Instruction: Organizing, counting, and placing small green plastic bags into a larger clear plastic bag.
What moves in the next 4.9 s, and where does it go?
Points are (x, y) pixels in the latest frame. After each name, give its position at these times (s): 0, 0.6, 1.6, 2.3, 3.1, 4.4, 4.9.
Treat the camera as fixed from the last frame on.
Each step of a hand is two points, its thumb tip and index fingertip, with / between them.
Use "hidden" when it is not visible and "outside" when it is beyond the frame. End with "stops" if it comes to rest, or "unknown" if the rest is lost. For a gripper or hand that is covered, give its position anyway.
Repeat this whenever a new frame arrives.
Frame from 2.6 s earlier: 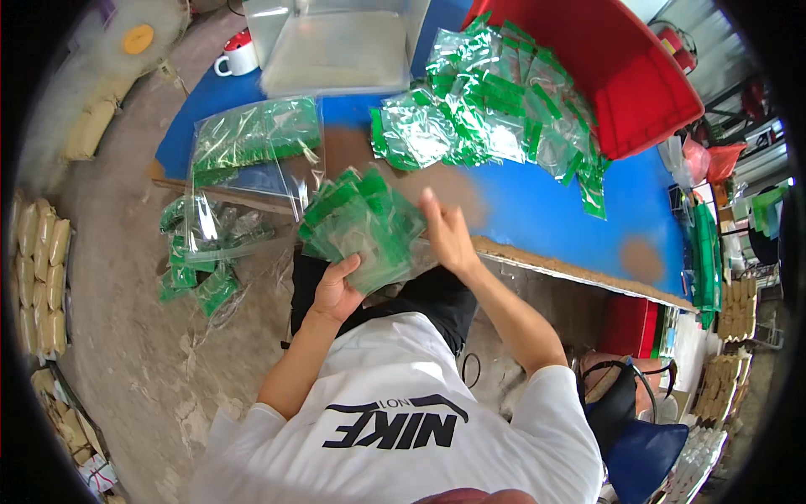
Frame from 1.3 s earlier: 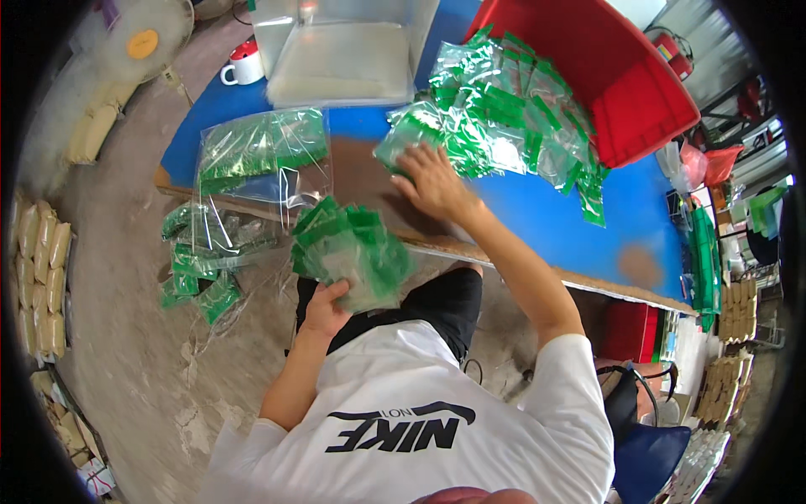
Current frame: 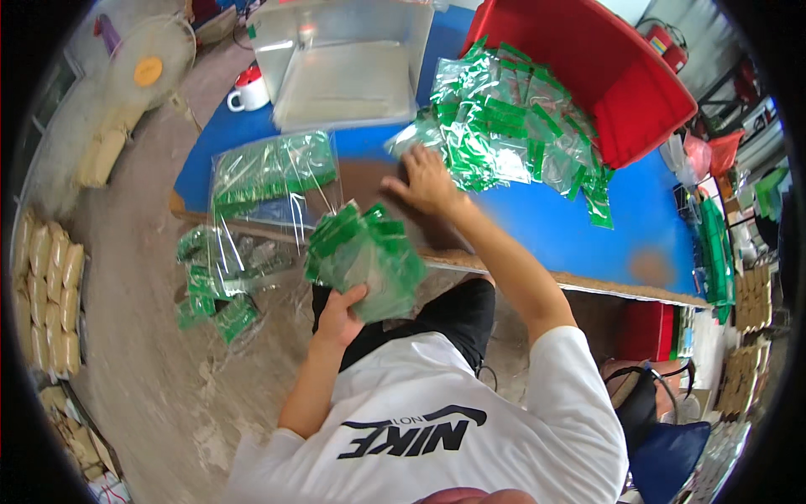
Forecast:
stack of small green plastic bags: (365, 260) (351, 263) (372, 270) (380, 251) (406, 189) (414, 188) (396, 214)
left hand: (364, 288)/(364, 264) (342, 294)/(348, 267) (352, 287)/(367, 269) (368, 279)/(375, 260) (402, 221)/(385, 160) (410, 224)/(395, 173) (388, 250)/(391, 210)
right hand: (390, 177)/(409, 146) (424, 261)/(420, 243) (478, 229)/(482, 208) (443, 246)/(436, 231) (412, 223)/(452, 161) (407, 239)/(426, 176) (451, 217)/(427, 210)

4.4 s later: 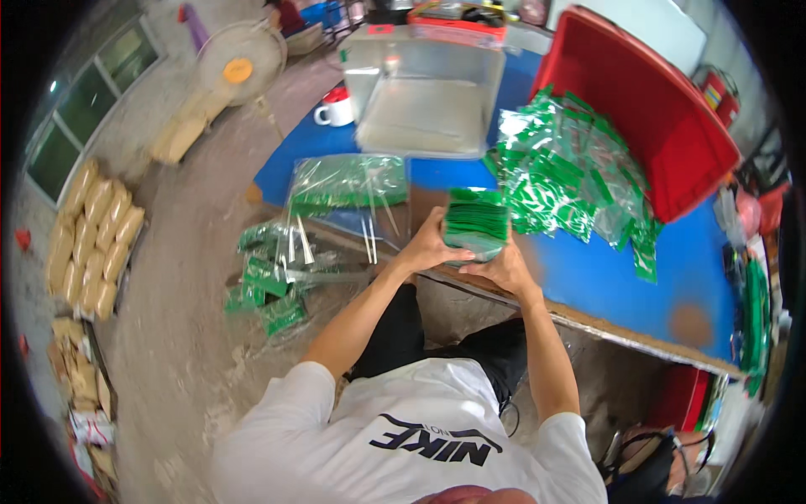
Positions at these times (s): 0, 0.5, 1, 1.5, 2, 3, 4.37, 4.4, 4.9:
stack of small green plastic bags: (476, 224) (457, 243) (453, 269) (471, 234) (480, 219) (464, 249) (424, 194) (426, 194) (412, 191)
large clear plastic bag: (349, 199) (349, 199) (349, 199) (349, 199) (349, 199) (384, 203) (413, 219) (415, 219) (406, 217)
left hand: (468, 257)/(461, 209) (444, 273)/(453, 239) (422, 253)/(440, 216) (391, 246)/(362, 198) (338, 264)/(343, 239) (416, 212)/(411, 211) (363, 186)/(367, 176) (364, 187)/(367, 175) (365, 201)/(366, 177)
right hand: (463, 270)/(488, 215) (504, 252)/(485, 245) (482, 290)/(465, 268) (470, 260)/(523, 208) (478, 241)/(519, 208) (476, 238)/(475, 227) (429, 184)/(452, 187) (429, 182)/(454, 183) (418, 214)/(444, 193)

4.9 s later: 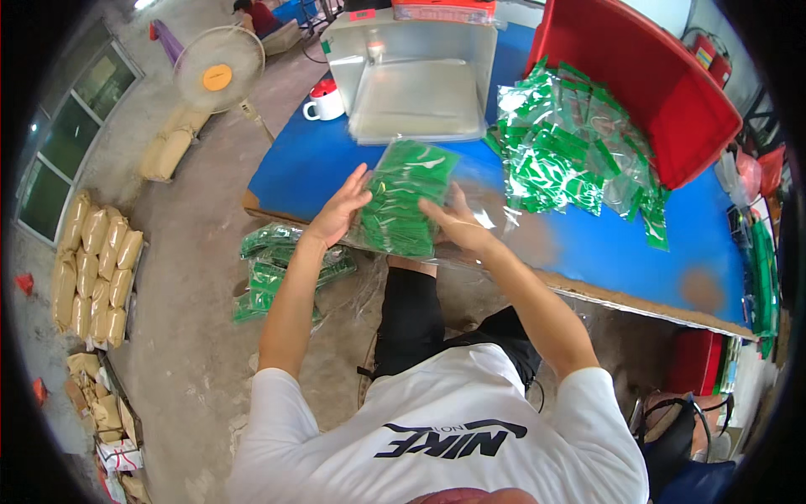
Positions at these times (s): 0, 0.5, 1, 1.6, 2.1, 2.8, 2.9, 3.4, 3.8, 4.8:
stack of small green plastic bags: (416, 176) (426, 171) (431, 164) (386, 152) stops
large clear plastic bag: (412, 204) (419, 208) (419, 205) (360, 181) stops
stack of small green plastic bags: hidden hidden hidden hidden (444, 252) (431, 251) (420, 252) (420, 256) (414, 256) (469, 305)
left hand: (368, 193)/(364, 167) (380, 231)/(385, 175) (442, 220)/(440, 175) (367, 201)/(367, 186) (441, 271)/(445, 264) (429, 264)/(431, 251) (420, 266)/(422, 251) (422, 274)/(424, 258) (416, 273)/(415, 256) (456, 297)/(455, 283)
right hand: (426, 200)/(448, 176) (449, 190)/(460, 184) (517, 214)/(525, 191) (512, 217)/(536, 181) (504, 205)/(514, 186) (491, 215)/(509, 199) (479, 233)/(494, 213) (463, 251)/(465, 230) (465, 244)/(481, 225) (492, 266)/(489, 264)

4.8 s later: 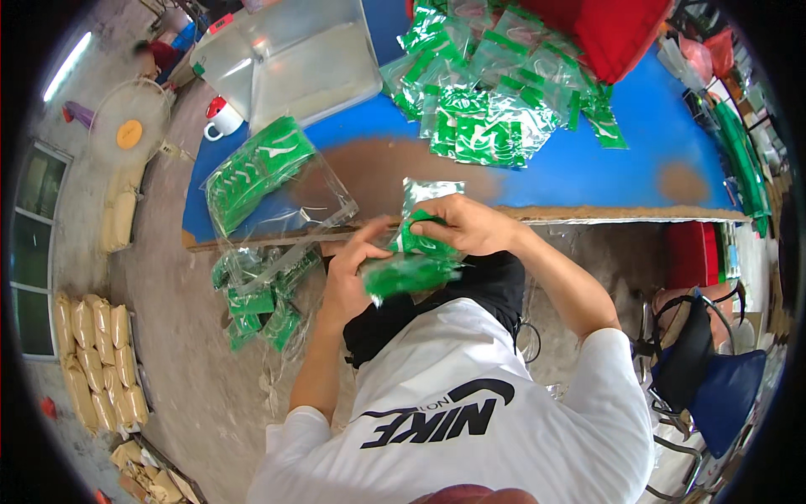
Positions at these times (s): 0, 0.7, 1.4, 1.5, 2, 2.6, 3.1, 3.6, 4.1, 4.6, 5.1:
stack of small green plastic bags: (409, 271) (351, 222) (376, 232) (378, 226) (376, 224) (368, 247) (385, 231) (387, 246) (371, 177) (380, 165) (366, 174)
left hand: (395, 267)/(388, 252) (353, 248)/(349, 222) (379, 254)/(378, 232) (386, 252)/(384, 231) (376, 255)/(374, 233) (371, 274)/(369, 247) (382, 262)/(383, 236) (385, 275)/(392, 248) (378, 211)/(367, 174) (393, 190)/(368, 146) (377, 196)/(368, 173)
right hand: (418, 223)/(417, 221) (463, 207)/(455, 191) (426, 216)/(430, 195) (421, 232)/(422, 225) (423, 160)/(431, 137) (423, 191)/(422, 153) (468, 126)/(484, 105) (451, 210)/(470, 149) (403, 216)/(425, 139) (391, 192)/(403, 150) (399, 201)/(411, 160)

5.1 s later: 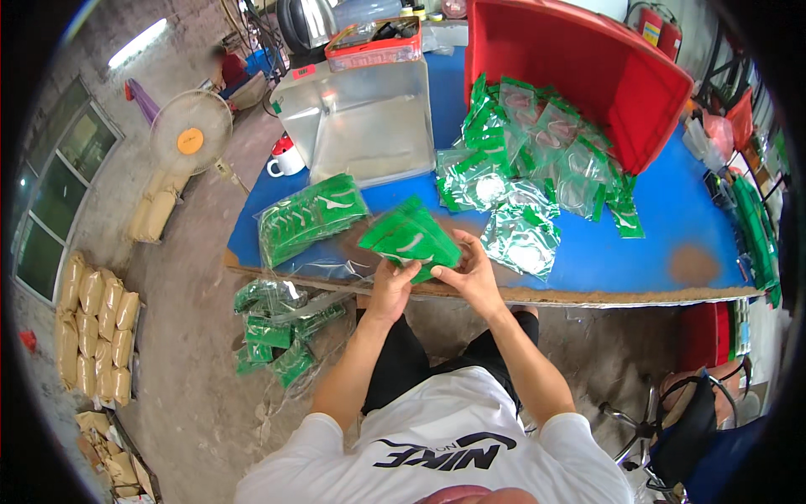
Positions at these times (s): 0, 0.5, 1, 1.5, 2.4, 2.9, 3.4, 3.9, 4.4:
stack of small green plastic bags: (411, 239) (424, 278) (463, 325) (454, 345) (422, 293) (422, 289) (425, 298) (412, 293) (410, 296)
left hand: (417, 261)/(411, 239) (419, 288)/(437, 282) (450, 347)/(457, 330) (443, 372)/(452, 356) (415, 320)/(418, 302) (414, 320)/(419, 301) (419, 327)/(423, 310) (414, 322)/(418, 303) (413, 330)/(416, 309)
right hand: (436, 268)/(451, 233) (443, 324)/(436, 295) (469, 321)/(468, 253) (469, 308)/(465, 292) (480, 272)/(498, 250) (470, 297)/(475, 282) (488, 285)/(494, 281) (466, 293)/(456, 276) (454, 279)/(447, 273)

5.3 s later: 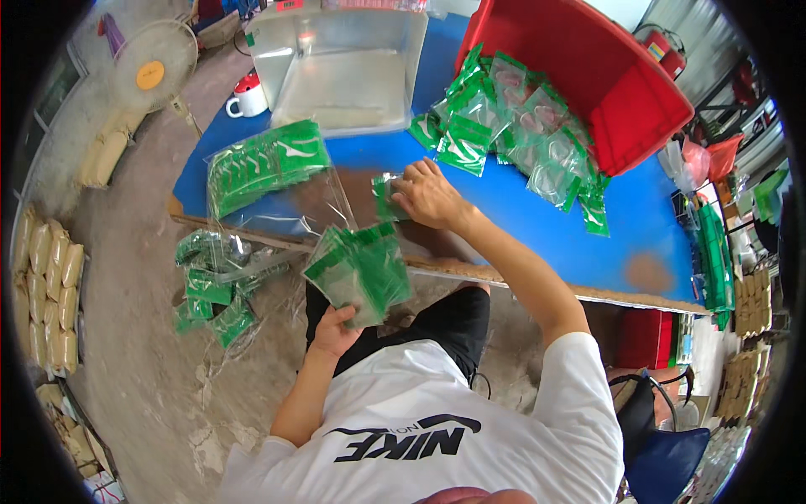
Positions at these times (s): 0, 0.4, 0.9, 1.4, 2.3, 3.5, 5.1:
stack of small green plastic bags: (359, 271) (360, 257) (356, 280) (366, 265) (351, 274) (377, 258) (402, 175)
left hand: (347, 307)/(354, 277) (354, 294)/(354, 268) (336, 322)/(353, 292) (349, 301)/(365, 276) (336, 305)/(343, 278) (349, 288)/(361, 269) (402, 211)/(376, 139)
right hand: (399, 196)/(398, 184) (411, 209)/(404, 201) (427, 274)/(425, 240) (424, 246)/(422, 260) (398, 211)/(416, 167) (502, 217)/(507, 208) (399, 221)/(437, 157)

